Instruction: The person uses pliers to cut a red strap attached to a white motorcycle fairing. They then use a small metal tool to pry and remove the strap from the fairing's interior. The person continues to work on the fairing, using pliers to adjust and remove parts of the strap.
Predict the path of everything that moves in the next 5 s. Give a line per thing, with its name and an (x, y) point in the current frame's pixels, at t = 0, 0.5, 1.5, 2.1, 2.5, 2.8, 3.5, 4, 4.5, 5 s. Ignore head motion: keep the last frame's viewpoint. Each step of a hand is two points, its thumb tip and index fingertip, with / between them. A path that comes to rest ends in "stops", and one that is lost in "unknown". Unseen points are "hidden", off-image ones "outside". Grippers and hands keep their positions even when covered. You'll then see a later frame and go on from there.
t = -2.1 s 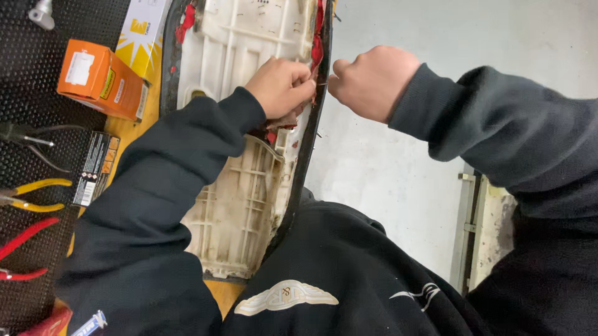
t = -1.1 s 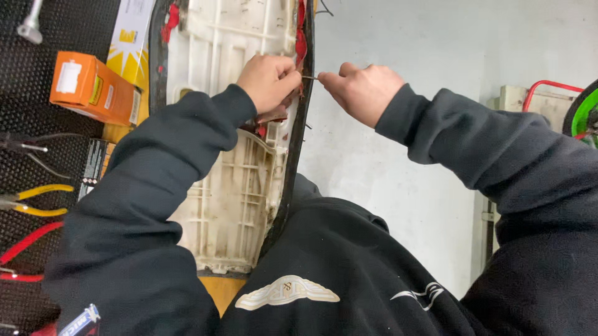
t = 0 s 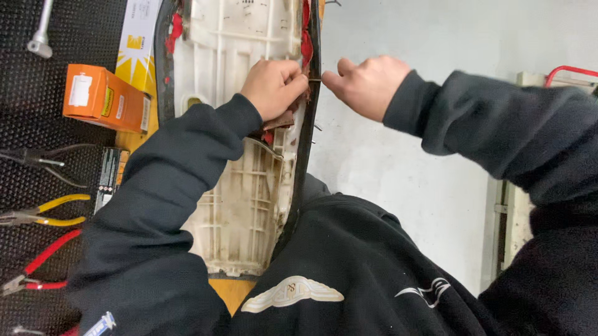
small metal screwdriver: (317, 79) (318, 81) (310, 84) (316, 77) (311, 63) (304, 63) (319, 64) (326, 70) (315, 58) (311, 60)
faded red strap: (285, 116) (286, 116) (281, 112) (278, 113) (282, 111) (281, 111) (289, 119) (296, 131) (289, 121) (285, 117)
left hand: (301, 78)/(288, 93) (304, 82)/(296, 94) (297, 75)/(276, 91) (291, 73)/(269, 87) (297, 63)/(287, 80) (294, 64)/(282, 80) (313, 73)/(298, 87) (320, 80)/(302, 98) (306, 71)/(288, 85) (297, 66)/(282, 83)
right hand: (347, 82)/(344, 82) (334, 93)/(334, 87) (340, 83)/(341, 90) (349, 74)/(345, 75) (342, 58)/(340, 62) (331, 56)/(342, 68) (338, 62)/(350, 63) (345, 78)/(351, 80) (346, 51)/(348, 59) (346, 42)/(339, 52)

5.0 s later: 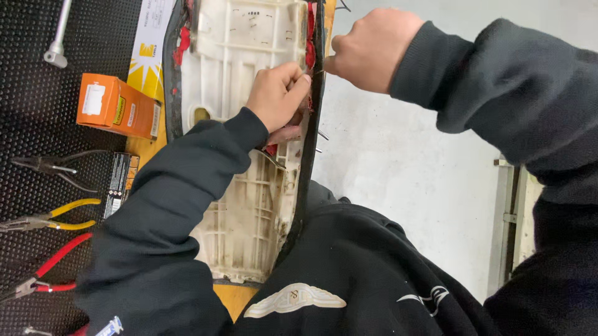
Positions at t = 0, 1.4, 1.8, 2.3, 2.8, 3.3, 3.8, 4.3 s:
small metal screwdriver: (320, 72) (329, 78) (330, 77) (322, 77) (331, 80) (328, 80) (321, 83) (317, 81)
left hand: (306, 77)/(290, 94) (313, 82)/(303, 96) (314, 80)/(301, 96) (317, 79)/(304, 97) (316, 78)/(303, 98) (311, 77)/(290, 95) stops
right hand: (355, 55)/(348, 65) (348, 83)/(360, 83) (348, 80)/(353, 81) (347, 74)/(348, 79) (344, 87)/(354, 87) (342, 89)/(344, 81) (353, 81)/(354, 85) (347, 85)/(343, 87)

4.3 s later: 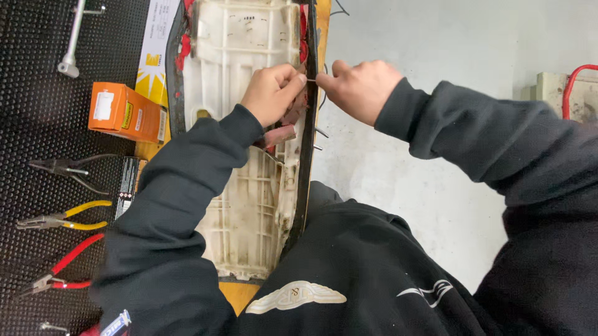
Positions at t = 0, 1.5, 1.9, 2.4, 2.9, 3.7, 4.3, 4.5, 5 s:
small metal screwdriver: (312, 79) (344, 95) (330, 125) (324, 120) (348, 45) (325, 51) (308, 56) stops
left hand: (303, 76)/(291, 94) (297, 77)/(285, 90) (297, 88)/(294, 97) (300, 72)/(300, 79) (294, 70)/(292, 80) (292, 70)/(286, 83) (295, 66)/(284, 81) (296, 65)/(286, 81) (297, 63)/(289, 82)
right hand: (342, 83)/(337, 84) (353, 108)/(355, 102) (332, 132)/(329, 122) (319, 122)/(318, 115) (355, 56)/(350, 46) (313, 61)/(330, 74) (313, 50)/(336, 48) (322, 48)/(342, 49) (324, 53)/(343, 50)

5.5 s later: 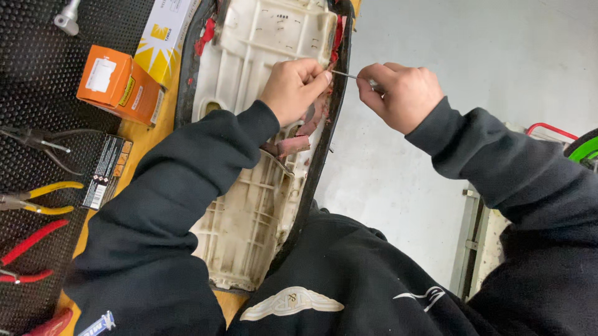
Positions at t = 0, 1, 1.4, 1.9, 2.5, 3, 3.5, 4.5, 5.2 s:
small metal screwdriver: (351, 77) (341, 76) (339, 76) (346, 76) (335, 74) (338, 77) (338, 78) (344, 75) (344, 62)
left hand: (329, 73)/(317, 93) (325, 75)/(312, 93) (325, 73)/(312, 91) (325, 73)/(316, 89) (324, 72)/(314, 88) (324, 77)/(309, 93) (324, 80)/(309, 94) (323, 76)/(308, 93) (329, 75)/(325, 72)
right hand: (366, 83)/(366, 83) (371, 71)/(381, 85) (365, 72)/(375, 81) (359, 81)/(361, 81) (364, 73)/(370, 85) (365, 73)/(377, 87) (359, 72)/(368, 78) (356, 72)/(377, 74) (370, 55)/(379, 68)

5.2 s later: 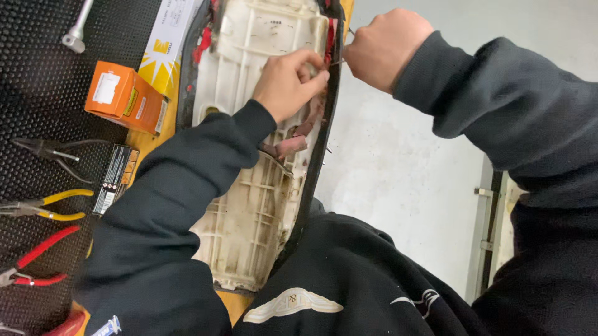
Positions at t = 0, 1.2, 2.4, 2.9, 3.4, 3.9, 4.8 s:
small metal screwdriver: (338, 62) (347, 68) (351, 61) (333, 66) (343, 68) (339, 61) (345, 65)
left hand: (324, 76)/(320, 73) (330, 81)/(322, 87) (324, 73)/(315, 80) stops
right hand: (363, 54)/(374, 66) (356, 68)/(378, 64) (363, 60)/(376, 51) (360, 56)/(369, 66) (359, 77)/(354, 66) (368, 54)/(374, 62) (364, 65)/(356, 62)

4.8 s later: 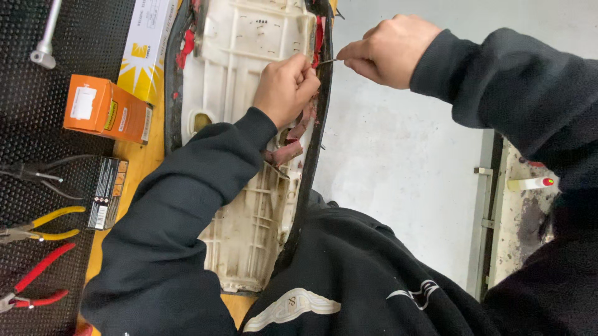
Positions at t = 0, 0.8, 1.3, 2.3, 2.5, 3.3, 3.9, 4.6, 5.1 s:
small metal screwdriver: (332, 61) (330, 55) (318, 56) (326, 51) (324, 59) (331, 59) (331, 58) (328, 54) (352, 195)
faded red strap: (298, 131) (296, 129) (295, 128) (297, 128) (295, 131) (299, 129) (298, 128) (299, 127) (345, 123)
left hand: (309, 73)/(300, 83) (303, 73)/(297, 84) (309, 65)/(300, 81) (311, 64)/(300, 78) (310, 65)/(295, 81) (316, 66)/(304, 81) (311, 66)/(298, 80) (310, 70)/(302, 77) (321, 245)/(297, 227)
right hand: (352, 60)/(343, 56) (338, 52)/(356, 37) (331, 35)/(342, 34) (350, 42)/(355, 38) (348, 45)/(357, 50) (346, 54)/(348, 67) (344, 56)/(347, 54) (349, 38)/(356, 48) (359, 200)/(345, 195)

